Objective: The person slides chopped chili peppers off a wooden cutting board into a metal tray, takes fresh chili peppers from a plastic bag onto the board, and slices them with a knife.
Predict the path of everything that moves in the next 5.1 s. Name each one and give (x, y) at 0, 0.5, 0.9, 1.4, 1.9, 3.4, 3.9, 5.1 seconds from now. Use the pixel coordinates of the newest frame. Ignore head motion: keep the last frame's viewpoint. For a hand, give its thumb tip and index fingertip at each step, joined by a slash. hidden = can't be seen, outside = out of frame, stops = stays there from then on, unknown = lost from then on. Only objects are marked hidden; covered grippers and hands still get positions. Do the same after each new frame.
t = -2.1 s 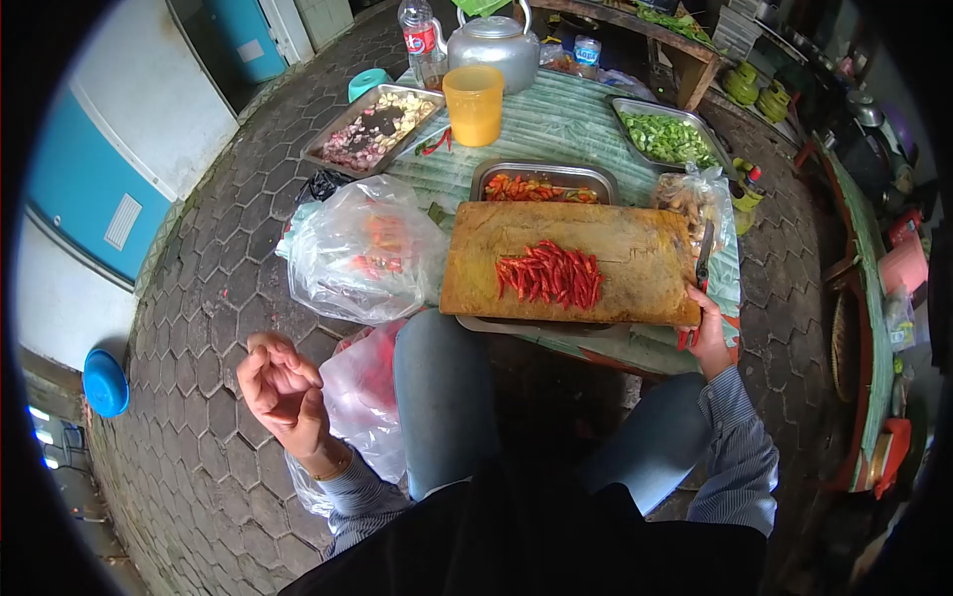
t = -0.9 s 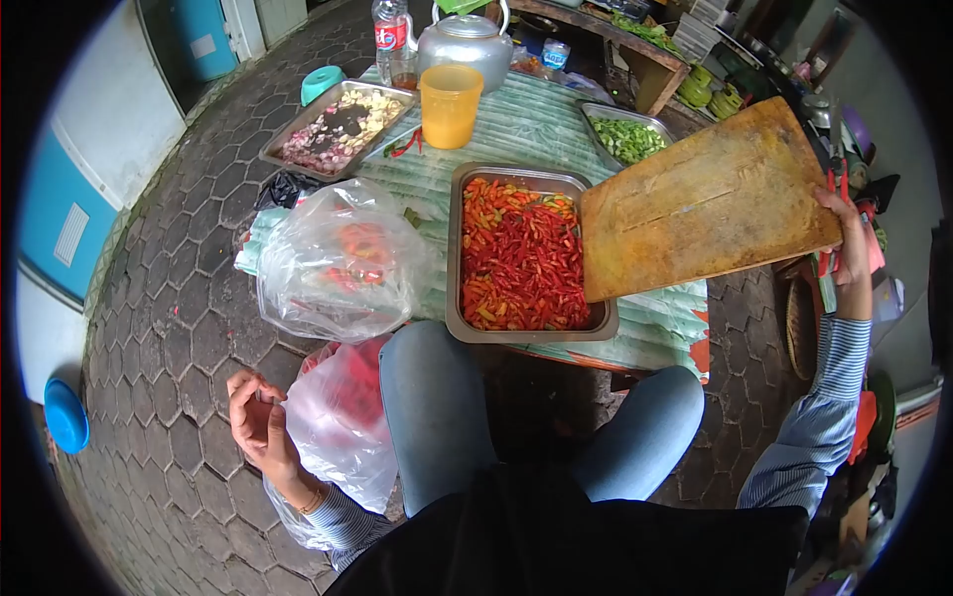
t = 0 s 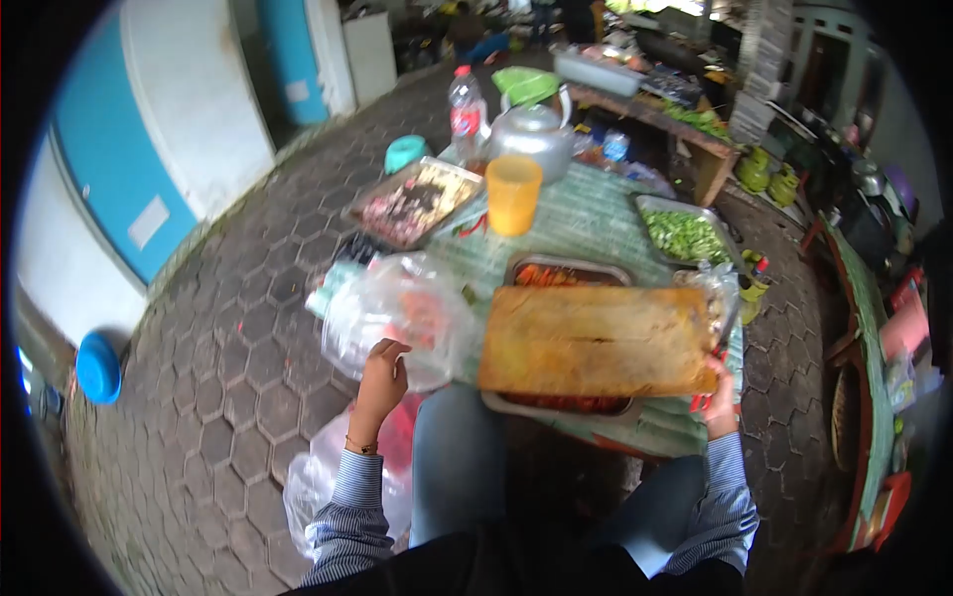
red-handled knife: (718, 361) (693, 362) (692, 363) (695, 366) (692, 366) (694, 365) (701, 358) (624, 387)
handful of fresh chili peppers: hidden hidden hidden hidden (400, 312) (546, 340) (559, 340) (533, 343)
left hand: (398, 361)/(406, 347) (435, 327)/(436, 305) (434, 332)/(435, 310) (427, 325)/(430, 313) (419, 289)/(425, 291) (555, 342)/(557, 322) (560, 355)/(563, 341) (581, 381)/(579, 379)
right hand: (708, 354)/(696, 349) (681, 368)/(674, 372) (679, 371)/(675, 371) (680, 372)/(676, 370) (680, 374)/(676, 373) (683, 372)/(683, 381) (694, 368)/(693, 379) (622, 413)/(623, 410)

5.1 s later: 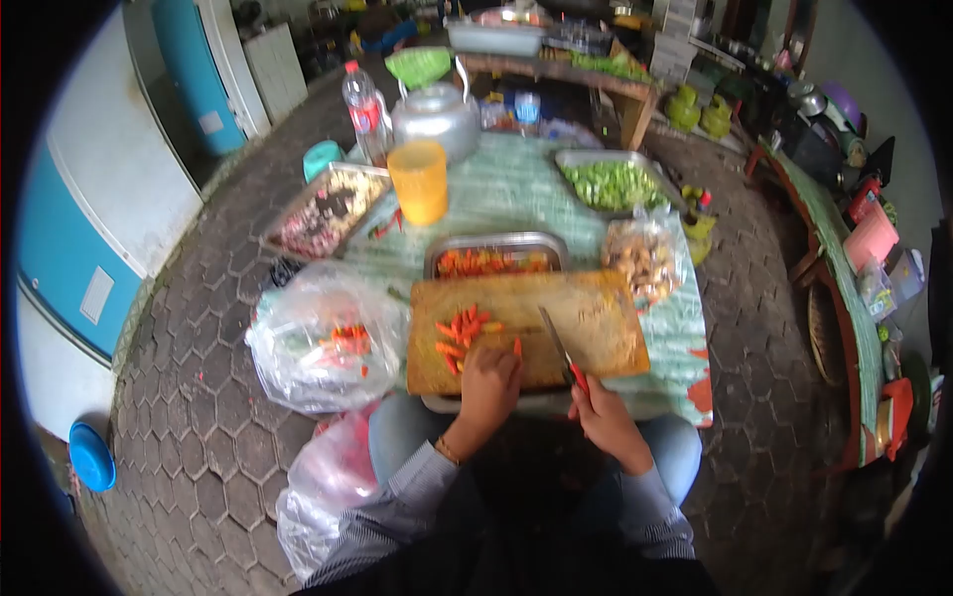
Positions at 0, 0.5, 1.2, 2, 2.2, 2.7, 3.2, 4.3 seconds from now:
red-handled knife: (569, 362) (549, 385) (554, 406) (542, 397) (552, 416) (546, 399) (542, 399) (550, 398)
left hand: (521, 365)/(518, 363) (523, 375)/(521, 368) (522, 375)/(522, 371) (521, 374)/(520, 371) (520, 373)/(517, 371) (516, 374)/(518, 371) (517, 374)/(519, 370) (486, 356)/(483, 352)
right hand: (572, 389)/(574, 386) (551, 405)/(562, 406) (560, 428)/(570, 425) (545, 419)/(556, 418) (557, 443)/(570, 442) (552, 423)/(564, 419) (546, 423)/(558, 422) (554, 420)/(566, 421)

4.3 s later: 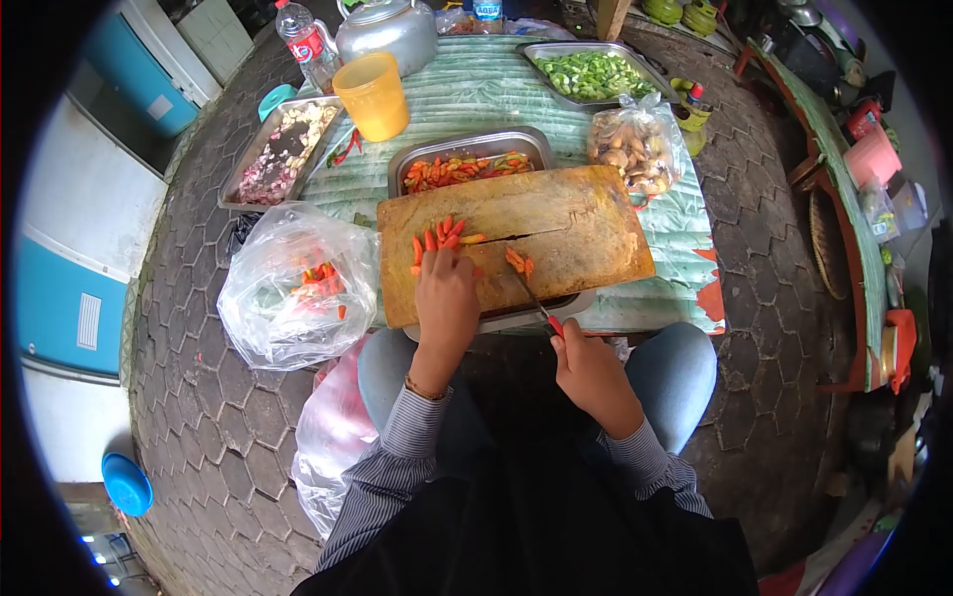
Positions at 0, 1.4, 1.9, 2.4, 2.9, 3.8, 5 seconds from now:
red-handled knife: (546, 314) (522, 312) (527, 313) (552, 335) (539, 309) (521, 309) (518, 313)
small red chili pepper: hidden (493, 281) (496, 290) (513, 283) stops
yellow-orange chili pepper: hidden hidden hidden hidden (442, 288) (489, 277) (498, 273)
left hand: (468, 274)/(464, 270) (494, 298)/(496, 293) (497, 287)/(496, 284) (482, 288)/(482, 284) (428, 302)/(437, 292) (482, 290)/(483, 282) (482, 288)/(484, 285)
right hand: (553, 340)/(567, 339) (526, 346)/(539, 345) (531, 337)/(541, 337) (558, 363)/(572, 362) (549, 337)/(563, 343) (527, 334)/(543, 335) (525, 338)/(540, 338)

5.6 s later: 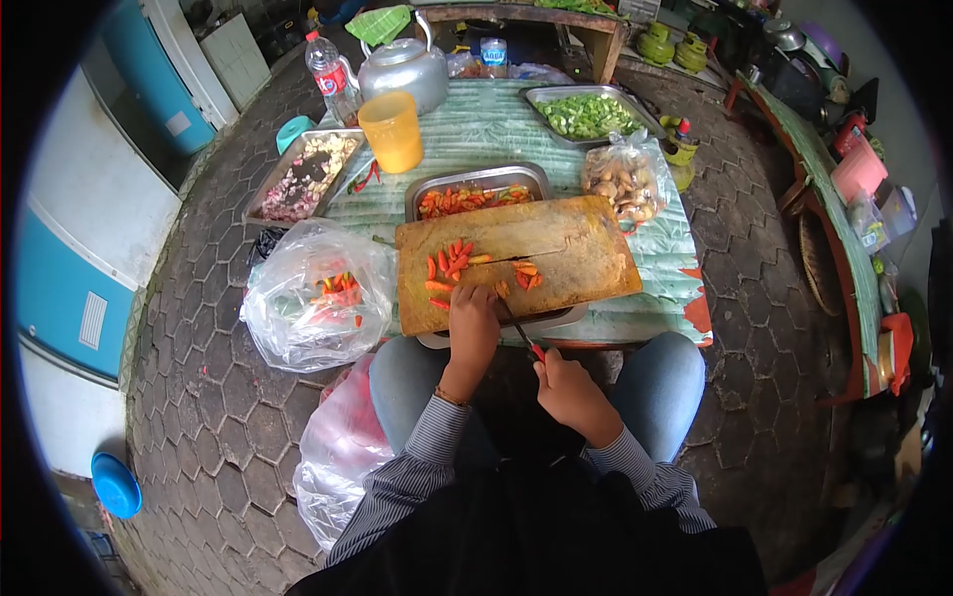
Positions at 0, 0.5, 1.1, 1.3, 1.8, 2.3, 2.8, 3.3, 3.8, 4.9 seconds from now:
red-handled knife: (530, 344) (511, 328) (527, 324) (533, 321) (530, 323) (609, 264) (568, 308) (553, 328) (526, 334) (514, 321)
thin red chili pepper: (441, 304) hidden hidden hidden hidden (436, 322) (456, 319) (467, 301) (483, 292) (484, 293)
left hand: (489, 298)/(490, 297) (433, 314)/(442, 301) (454, 308)/(455, 300) (461, 309)/(459, 298) (455, 318)/(450, 313) (434, 328)/(432, 323) (461, 322)/(457, 314) (463, 307)/(465, 294) (478, 302)/(472, 297) (483, 307)/(483, 301)
right hand: (536, 366)/(548, 368) (519, 353)/(531, 356) (535, 348)/(546, 349) (539, 345)/(551, 347) (538, 347)/(549, 353) (617, 302)/(620, 308) (582, 339)/(587, 345) (567, 355)/(571, 357) (537, 354)/(550, 357) (521, 341)/(534, 339)

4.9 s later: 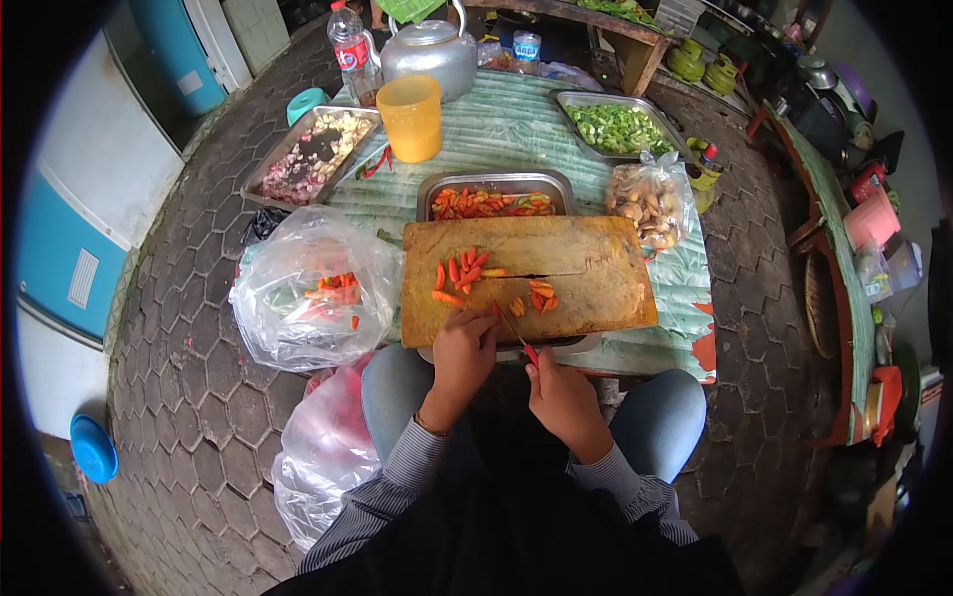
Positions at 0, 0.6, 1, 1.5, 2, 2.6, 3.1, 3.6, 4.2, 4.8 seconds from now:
red-handled knife: (524, 344) (521, 335) (538, 353) (528, 341) (519, 337) (526, 363) (522, 345) (519, 344) (521, 340) (506, 361)
orange chili pepper: (447, 298) (447, 298) (447, 298) (447, 298) (447, 298) (447, 298) (447, 298) (447, 298) (447, 298) (471, 306)
left hand: (494, 326)/(494, 320) (493, 325)/(495, 319) (494, 326)/(494, 318) (492, 326)/(494, 322) (491, 327)/(493, 320) (492, 326)/(492, 322) (491, 328)/(492, 322) (489, 329)/(494, 323) (470, 322)/(476, 315) (439, 304)/(437, 302)
right hand: (529, 367)/(543, 366) (530, 358)/(543, 362) (545, 382)/(558, 383) (537, 362)/(551, 368) (523, 361)/(535, 367) (532, 388)/(544, 396) (529, 368)/(542, 370) (525, 368)/(537, 373) (527, 367)/(540, 371) (513, 384)/(528, 381)

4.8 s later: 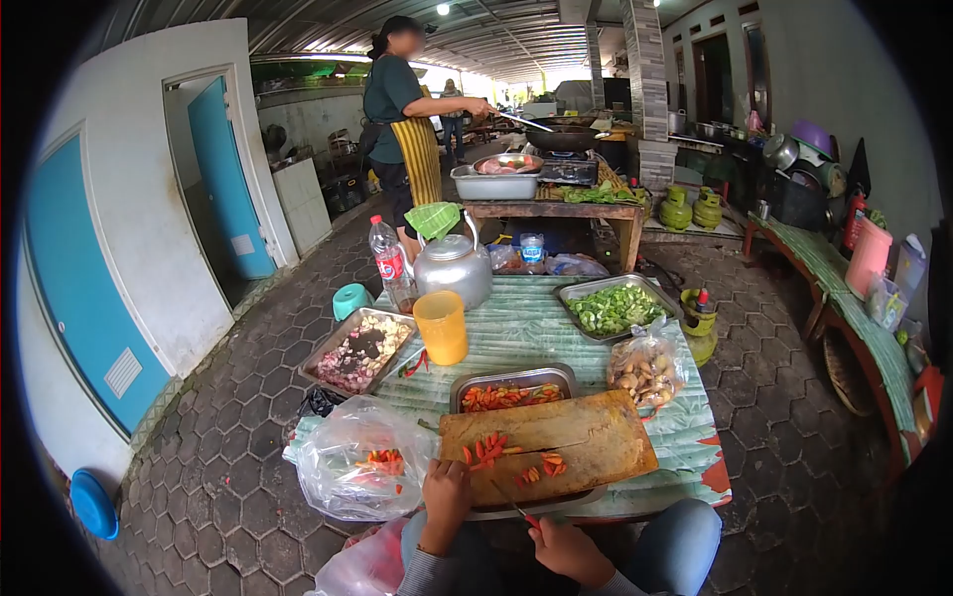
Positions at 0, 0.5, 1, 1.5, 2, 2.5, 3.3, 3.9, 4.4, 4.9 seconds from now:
red-handled knife: (524, 514) (552, 491) (548, 496) (591, 465) (620, 461) stops
orange chili pepper: (493, 474) (509, 478) (519, 479) (475, 458) (441, 131) (456, 153) hidden hidden hidden hidden
left hand: (467, 474)/(466, 473) (506, 488)/(501, 488) (515, 493)/(515, 486) (475, 463)/(474, 458) (436, 144)/(430, 137) (450, 157)/(444, 149) (471, 154)/(460, 153) (466, 154)/(455, 154) (461, 153)/(450, 153) (468, 160)/(458, 158)
right hand: (530, 531)/(544, 528) (557, 510)/(569, 512) (557, 514)/(567, 516) (593, 491)/(588, 495) (623, 481)/(616, 489) stops

